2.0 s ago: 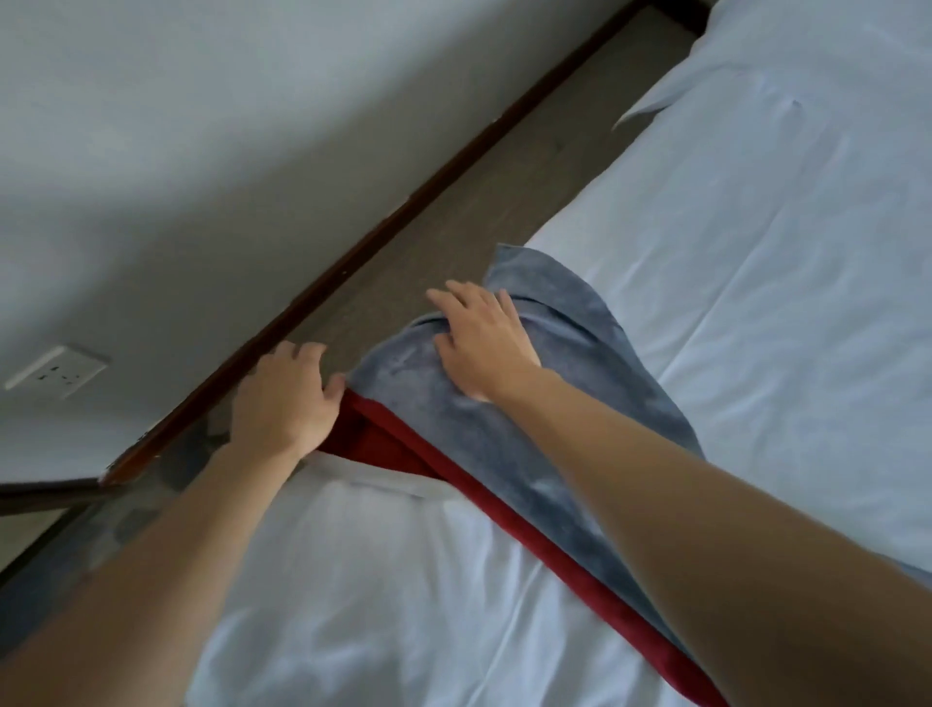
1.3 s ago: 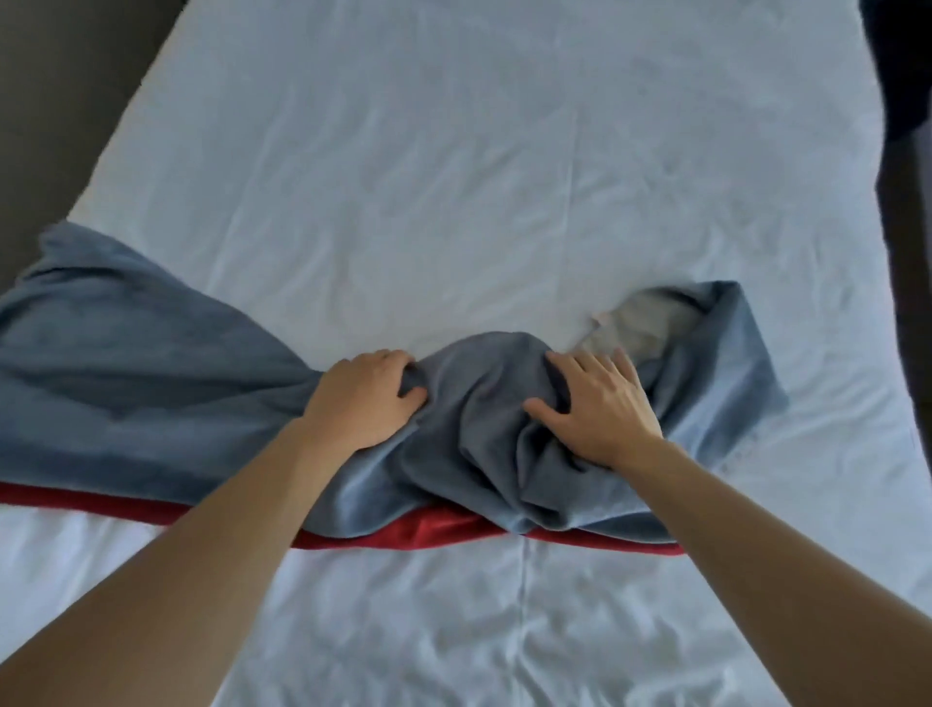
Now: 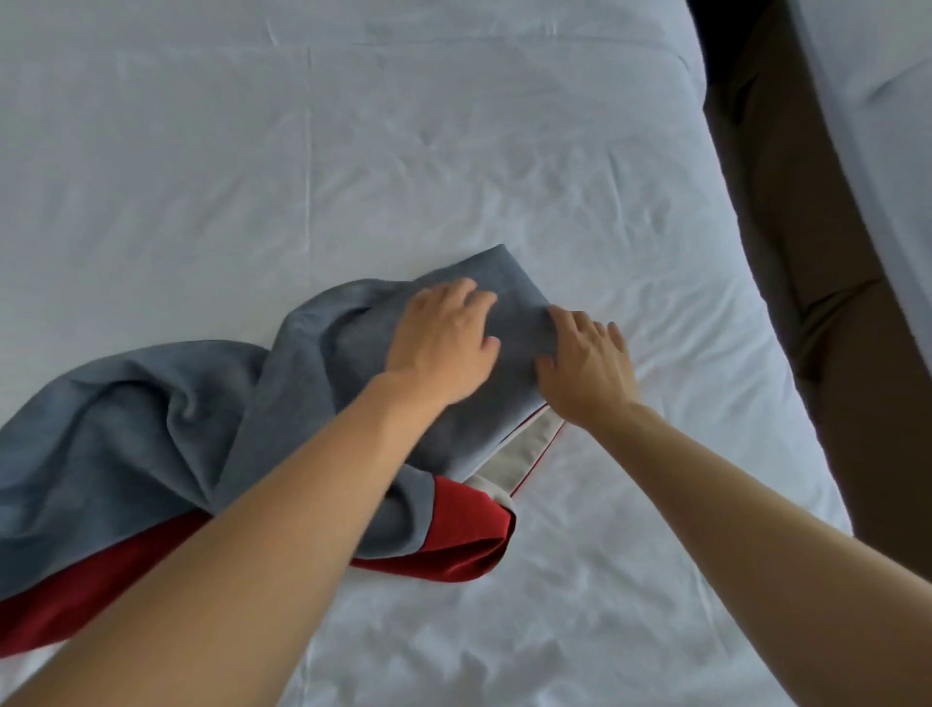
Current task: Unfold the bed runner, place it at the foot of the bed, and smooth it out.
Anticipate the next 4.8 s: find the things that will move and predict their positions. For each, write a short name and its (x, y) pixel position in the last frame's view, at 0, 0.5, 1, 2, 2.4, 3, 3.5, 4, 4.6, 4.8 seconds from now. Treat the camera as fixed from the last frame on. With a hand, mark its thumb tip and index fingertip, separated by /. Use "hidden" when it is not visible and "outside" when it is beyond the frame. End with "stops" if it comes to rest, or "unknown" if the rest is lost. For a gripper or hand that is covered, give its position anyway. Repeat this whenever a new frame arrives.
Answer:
gray-blue bed runner with red stripe: (182, 430) (237, 380) (347, 335) (424, 445) (511, 407) (554, 393) (538, 329) (706, 446) (601, 436) (557, 465)
left hand: (490, 336)/(483, 295) (546, 237)/(552, 237) (497, 387)/(495, 373) (552, 331)/(520, 280) (718, 197)/(707, 194) (707, 334)/(659, 282) (763, 330)/(749, 335) (836, 336)/(831, 309) (644, 320)/(607, 338) (611, 405)/(574, 401)
right hand: (550, 355)/(553, 310) (598, 334)/(592, 324) (565, 419)/(566, 414) (632, 416)/(627, 394) outside (726, 408)/(751, 392) (889, 435)/(879, 432) (864, 454)/(868, 438) (737, 343)/(718, 329) (683, 347)/(651, 335)

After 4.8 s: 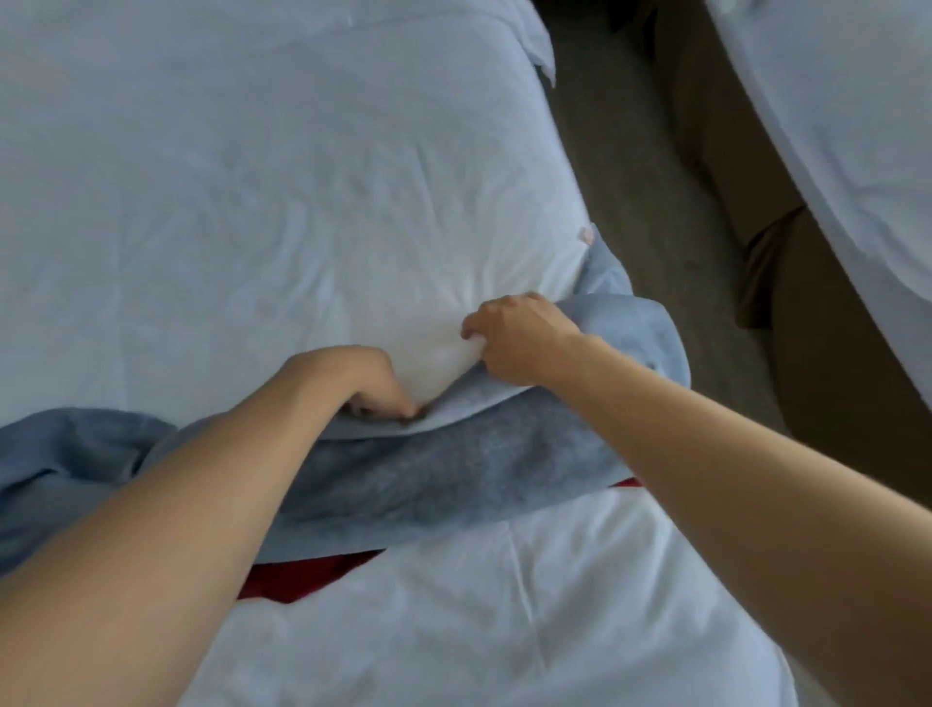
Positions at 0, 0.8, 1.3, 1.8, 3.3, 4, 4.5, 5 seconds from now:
gray-blue bed runner with red stripe: (349, 488) (326, 455) (359, 416) (206, 447) (300, 487) (222, 497) (130, 543) (17, 574)
left hand: (412, 415)/(379, 416) (369, 280)/(366, 282) (365, 295)/(353, 252) (370, 511)/(358, 493) (599, 595)/(599, 587) (538, 653)/(551, 626) (65, 698)/(57, 694) outside
right hand: (487, 341)/(464, 331) (442, 323)/(448, 326) (509, 245)/(511, 230) (444, 465)/(436, 445) (652, 569)/(644, 569) (565, 641)/(555, 609) (192, 693)/(169, 678) (142, 633)/(133, 640)

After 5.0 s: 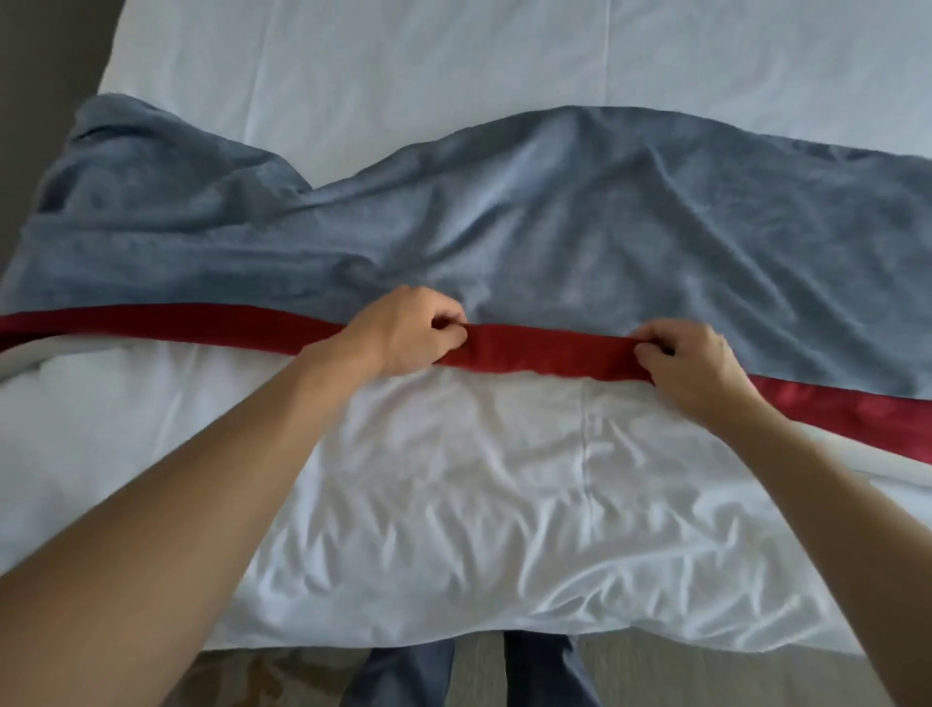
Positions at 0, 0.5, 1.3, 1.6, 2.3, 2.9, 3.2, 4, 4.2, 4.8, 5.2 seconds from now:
gray-blue bed runner with red stripe: (568, 255) (558, 278) (528, 279) (523, 286) (480, 291) (483, 333) (515, 333) (484, 345) (480, 323) (477, 310) (497, 302)
left hand: (461, 335)/(460, 346) (429, 406)/(420, 384) (425, 383)/(427, 384) (357, 364)/(373, 321) (253, 393)/(234, 362) (134, 519)/(116, 505) (187, 514)/(136, 508) (213, 178)/(214, 176) (127, 92)/(133, 85) (234, 100)/(230, 68) (325, 138)/(286, 93)
right hand: (640, 352)/(623, 356) (491, 413)/(483, 393) (447, 395)/(457, 392) (457, 382)/(460, 392) (455, 393)/(453, 425) (407, 435)/(413, 421) (408, 351)/(408, 319) (396, 188)/(379, 183) (405, 130)/(394, 119) (374, 139)/(376, 86) (540, 190)/(578, 145)

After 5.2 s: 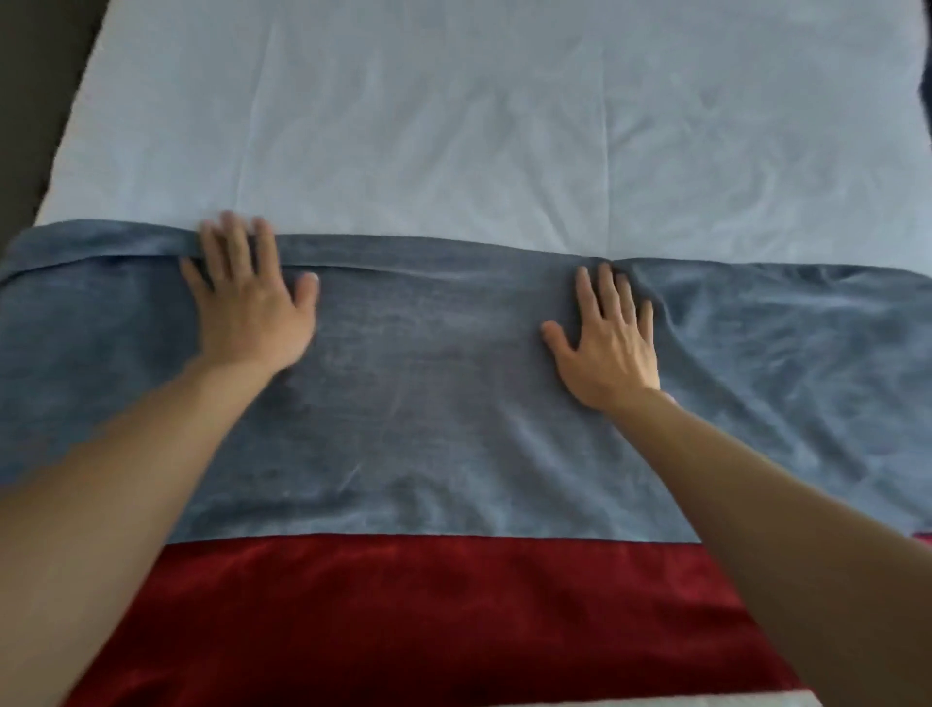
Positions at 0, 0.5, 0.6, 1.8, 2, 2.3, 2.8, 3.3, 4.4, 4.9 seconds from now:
gray-blue bed runner with red stripe: (510, 452) (601, 437) (623, 438) (782, 444) (785, 440) (790, 439) (818, 440) (846, 449) (611, 447) (530, 476)
left hand: (308, 279)/(261, 228) (500, 347)/(462, 294) (493, 339)/(435, 300) (815, 342)/(791, 288) (817, 339)/(793, 286) (817, 340)/(793, 287) (809, 342)/(788, 288) (828, 359)/(795, 303) (661, 512)/(655, 449) (179, 618)/(138, 542)
right hand: (548, 325)/(584, 273) (804, 356)/(828, 318) (897, 356)/(927, 332) outside outside outside outside outside (686, 489)/(695, 433) (401, 579)/(414, 495)

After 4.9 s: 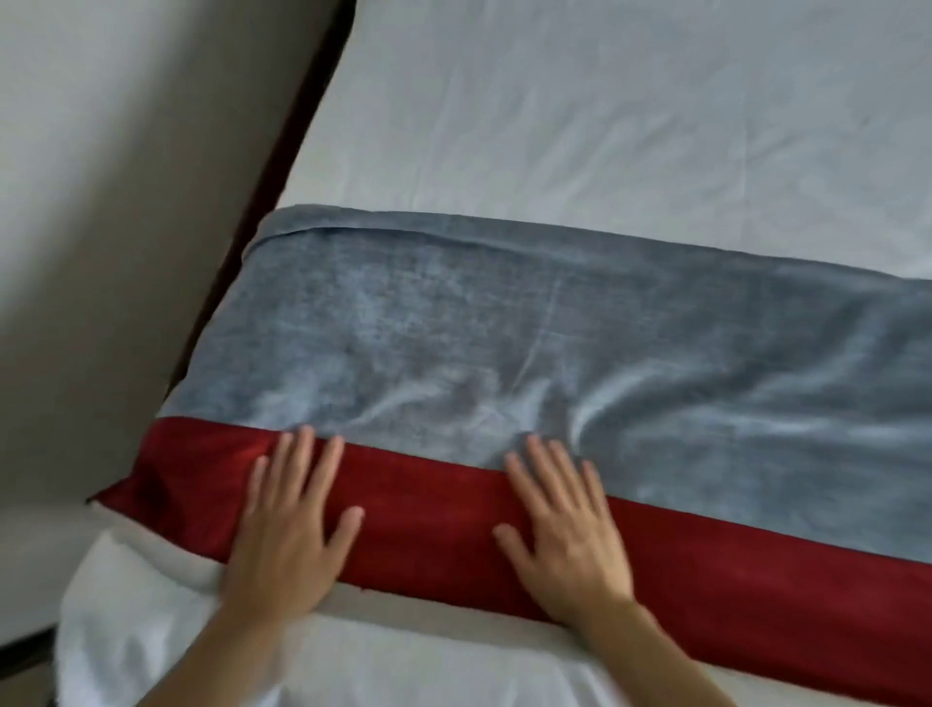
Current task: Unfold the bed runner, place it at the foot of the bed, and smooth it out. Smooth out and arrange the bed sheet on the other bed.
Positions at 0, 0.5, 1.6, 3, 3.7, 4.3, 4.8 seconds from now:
gray-blue bed runner with red stripe: (655, 437) (530, 407) (520, 398) (613, 406) outside stops
left hand: (343, 505)/(321, 440) (296, 259)/(279, 233) (300, 200)/(295, 189) (370, 284)/(355, 238) (818, 536)/(777, 466) unknown
right hand: (520, 517)/(537, 447) (525, 382)/(543, 334) (439, 223)/(451, 190) (477, 334)/(506, 273) outside unknown

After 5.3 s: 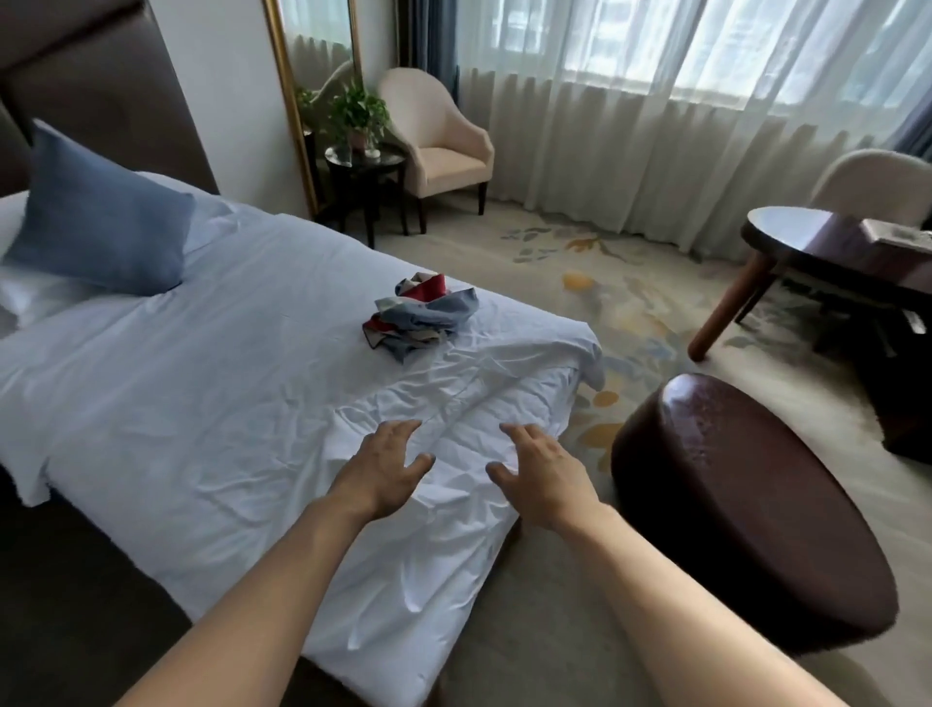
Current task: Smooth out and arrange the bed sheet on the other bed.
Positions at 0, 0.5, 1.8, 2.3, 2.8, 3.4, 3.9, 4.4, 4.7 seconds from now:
white bed sheet: (277, 401) (277, 401) (366, 427) (368, 427) (385, 443) (382, 438) (378, 446) (379, 440) (373, 451)
left hand: (431, 449)/(418, 416) (425, 376)/(407, 364) (427, 660)/(427, 637) (456, 577)/(446, 552) outside (455, 646)/(417, 614) (470, 706)/(462, 675) (423, 596)/(419, 587) (429, 557)/(423, 564)
right hand: (490, 455)/(504, 413) (462, 369)/(461, 346) (446, 603)/(428, 603) (476, 552)/(466, 547) (511, 577)/(498, 578) (461, 573)/(435, 563) (464, 567)/(457, 569) (448, 546)/(450, 543) (453, 520)/(445, 514)

